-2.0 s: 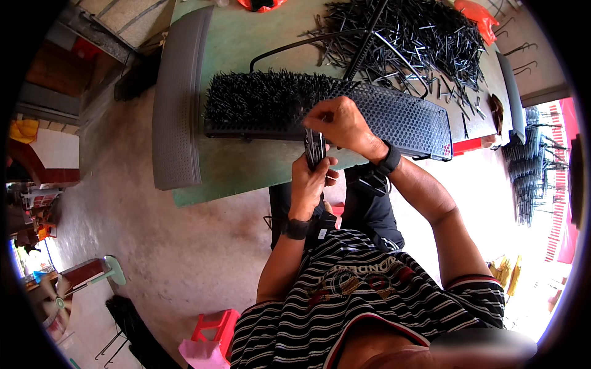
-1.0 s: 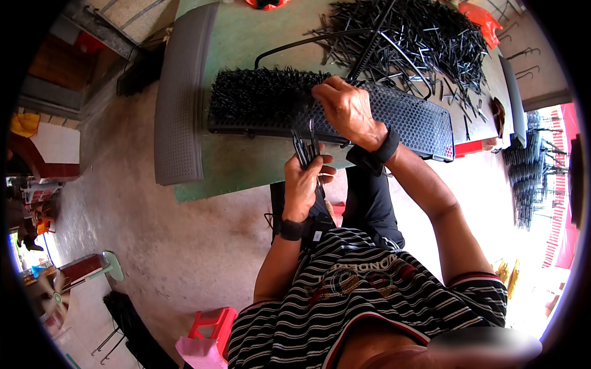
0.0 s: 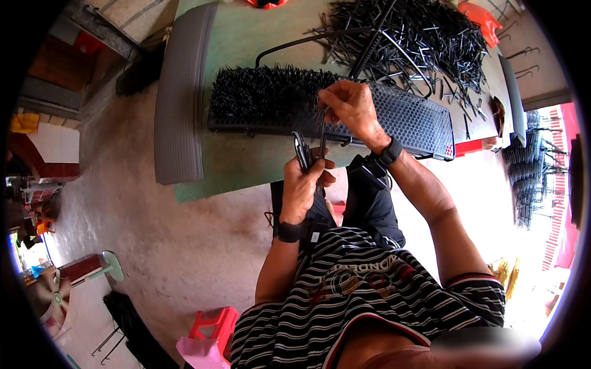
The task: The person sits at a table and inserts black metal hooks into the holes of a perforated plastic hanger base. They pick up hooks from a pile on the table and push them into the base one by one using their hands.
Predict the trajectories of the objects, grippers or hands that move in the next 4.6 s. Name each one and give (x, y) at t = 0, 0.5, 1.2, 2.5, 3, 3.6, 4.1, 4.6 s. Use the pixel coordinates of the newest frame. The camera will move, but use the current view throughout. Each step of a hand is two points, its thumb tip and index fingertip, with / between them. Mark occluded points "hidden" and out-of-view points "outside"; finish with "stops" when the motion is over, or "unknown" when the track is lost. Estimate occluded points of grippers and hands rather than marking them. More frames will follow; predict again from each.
bunch of thin black hooks: (306, 155) (293, 162) (294, 164) (306, 164) (313, 160) (305, 163) (297, 163) (315, 172)
left hand: (323, 159)/(326, 152) (311, 163)/(312, 156) (312, 166)/(314, 158) (317, 167)/(320, 157) (323, 166)/(326, 155) (315, 166)/(317, 156) (306, 165)/(311, 155) (319, 176)/(333, 169)
right hand: (322, 94)/(324, 99) (321, 93)/(327, 86) (312, 109)/(311, 105) (314, 97)/(313, 92) (314, 110)/(313, 111) (317, 101)/(312, 94) (310, 115)/(303, 109) (307, 152)/(300, 153)

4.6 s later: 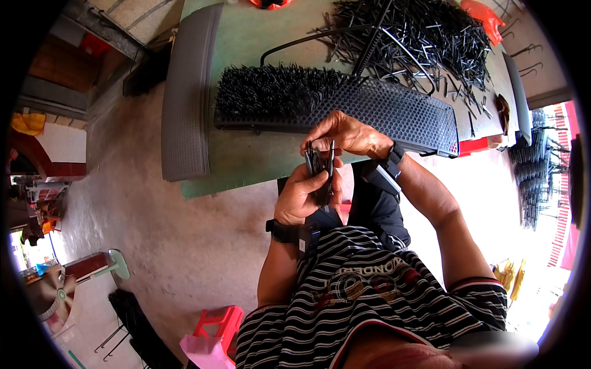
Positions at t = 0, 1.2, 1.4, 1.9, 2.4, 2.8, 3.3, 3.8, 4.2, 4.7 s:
bunch of thin black hooks: (319, 168) (318, 161) (329, 157) (326, 156) (321, 156) (327, 152) (329, 148) (328, 148) (324, 147) (320, 152)
left hand: (323, 171)/(337, 165) (329, 157)/(335, 151) (340, 155)/(346, 150) (338, 153)/(341, 147) (333, 152)/(337, 147) (340, 152)/(343, 146) (340, 154)/(343, 145) (334, 144)/(337, 142) (332, 142)/(332, 138) (327, 147)/(332, 146)
right hand: (311, 148)/(304, 149) (320, 143)/(321, 141) (337, 114)/(335, 114) (344, 81)/(347, 75) (325, 109)/(326, 104) (333, 131)/(334, 132) (337, 121)/(337, 121) (338, 116)/(332, 119) (341, 114)/(339, 110) (334, 87)/(337, 79)

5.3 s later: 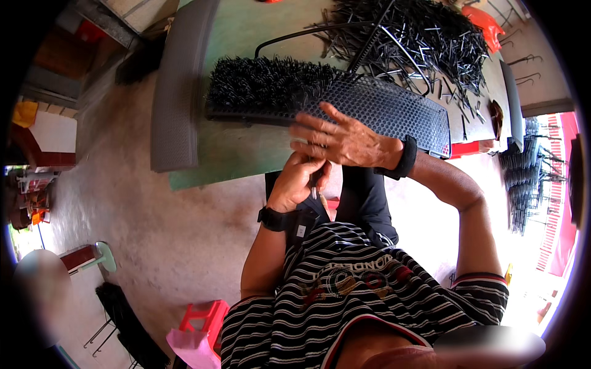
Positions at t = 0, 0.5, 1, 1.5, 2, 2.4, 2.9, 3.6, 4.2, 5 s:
bunch of thin black hooks: (315, 175) (333, 144) (327, 120) (325, 135) (292, 138) (292, 134) (286, 143) (280, 146) (397, 145) (453, 195)
left hand: (323, 153)/(327, 156) (288, 137)/(318, 140) (314, 142)/(325, 143) (319, 148)/(316, 140) (306, 135)/(314, 139) (311, 136)/(318, 144) (295, 141)/(300, 138) (291, 141)/(293, 138) (407, 139)/(407, 135) (464, 193)/(463, 191)
right hand: (323, 148)/(298, 138) (342, 155)/(340, 153) (327, 135)/(325, 144) (326, 151)/(328, 163) (311, 167)/(321, 171) (312, 135)/(309, 128) (330, 89)/(336, 82) (311, 92)/(316, 89) (451, 120)/(444, 123) (479, 203)/(480, 203)

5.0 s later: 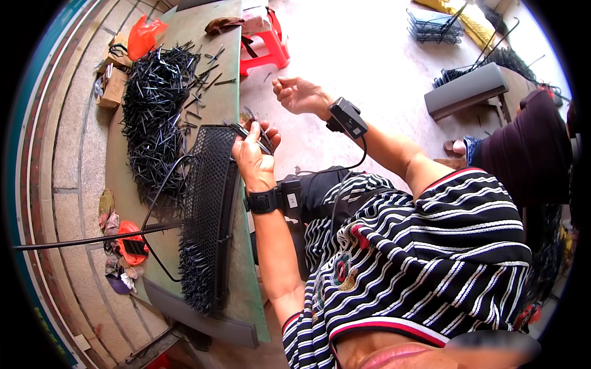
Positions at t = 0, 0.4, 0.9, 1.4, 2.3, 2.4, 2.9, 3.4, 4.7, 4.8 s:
bunch of thin black hooks: (257, 135) (259, 134) (246, 157) (230, 233) (234, 264) (234, 266) (234, 259) stops
left hand: (254, 122)/(254, 121) (259, 122)/(259, 119) (250, 147)/(251, 144) (236, 227)/(232, 221) (235, 258)/(234, 256) (234, 258)/(233, 256) (236, 255)/(234, 251) (236, 260)/(235, 256) stops
right hand: (277, 79)/(275, 80) (278, 80)/(275, 82) (245, 125)/(247, 133) (208, 206)/(213, 207) (204, 246)/(202, 246) (204, 246)/(201, 244) (195, 242)/(191, 240) (208, 245)/(203, 249) (204, 250)/(201, 250) (206, 251)/(204, 249)

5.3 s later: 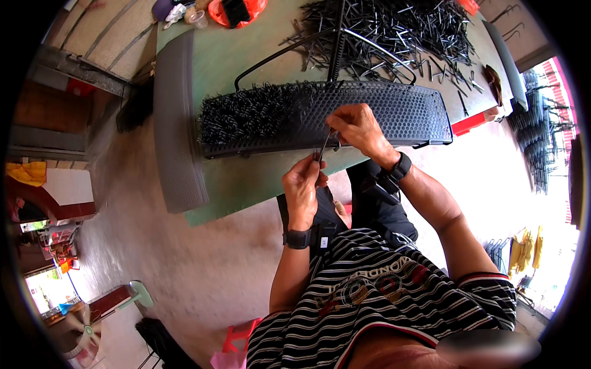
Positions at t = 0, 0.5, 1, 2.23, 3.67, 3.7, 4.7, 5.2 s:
bunch of thin black hooks: (319, 158) (317, 146) (317, 137) hidden hidden hidden hidden hidden
black perforated hanger base with frame: (325, 114) (325, 114) (325, 114) (325, 114) (338, 119) (339, 118) (344, 120) (344, 120)
left hand: (316, 162)/(318, 155) (317, 155)/(318, 150) (317, 147)/(319, 141) (333, 147)/(334, 142) (375, 152)/(389, 124) (374, 152)/(388, 125) (352, 154)/(375, 135) (356, 153)/(377, 135)
right hand: (330, 119)/(332, 128) (339, 75)/(340, 69) (321, 105)/(325, 98) (335, 86)/(335, 79) (436, 136)/(439, 134) (436, 136)/(440, 133) (420, 50)/(439, 32) (420, 51)/(430, 42)

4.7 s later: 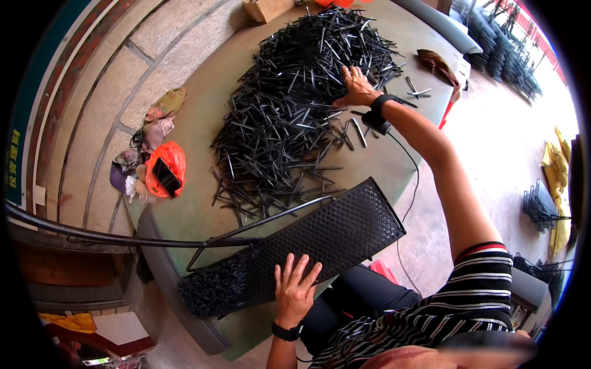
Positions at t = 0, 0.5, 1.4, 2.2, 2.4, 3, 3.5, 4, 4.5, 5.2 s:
large handful of thin black hooks: hidden hidden (343, 89) (361, 96) (356, 104) (353, 94) (349, 88) (345, 67) (334, 112) (347, 125)
left hand: (312, 286)/(321, 266) (314, 285)/(323, 266) (315, 287)/(324, 267) (318, 289)/(323, 266) (319, 291)/(318, 267) (291, 281)/(288, 264) (296, 251)/(296, 236) (354, 184)/(345, 162) (347, 138)/(337, 113) (354, 148)/(349, 121)
right hand: (337, 106)/(344, 66) (340, 104)/(345, 82) (336, 105)/(348, 88) (368, 115)/(368, 89) (368, 134)/(363, 85) (362, 111)/(362, 97) (362, 92)/(358, 88) (350, 69)/(348, 63) (336, 133)/(339, 118) (343, 140)/(347, 121)

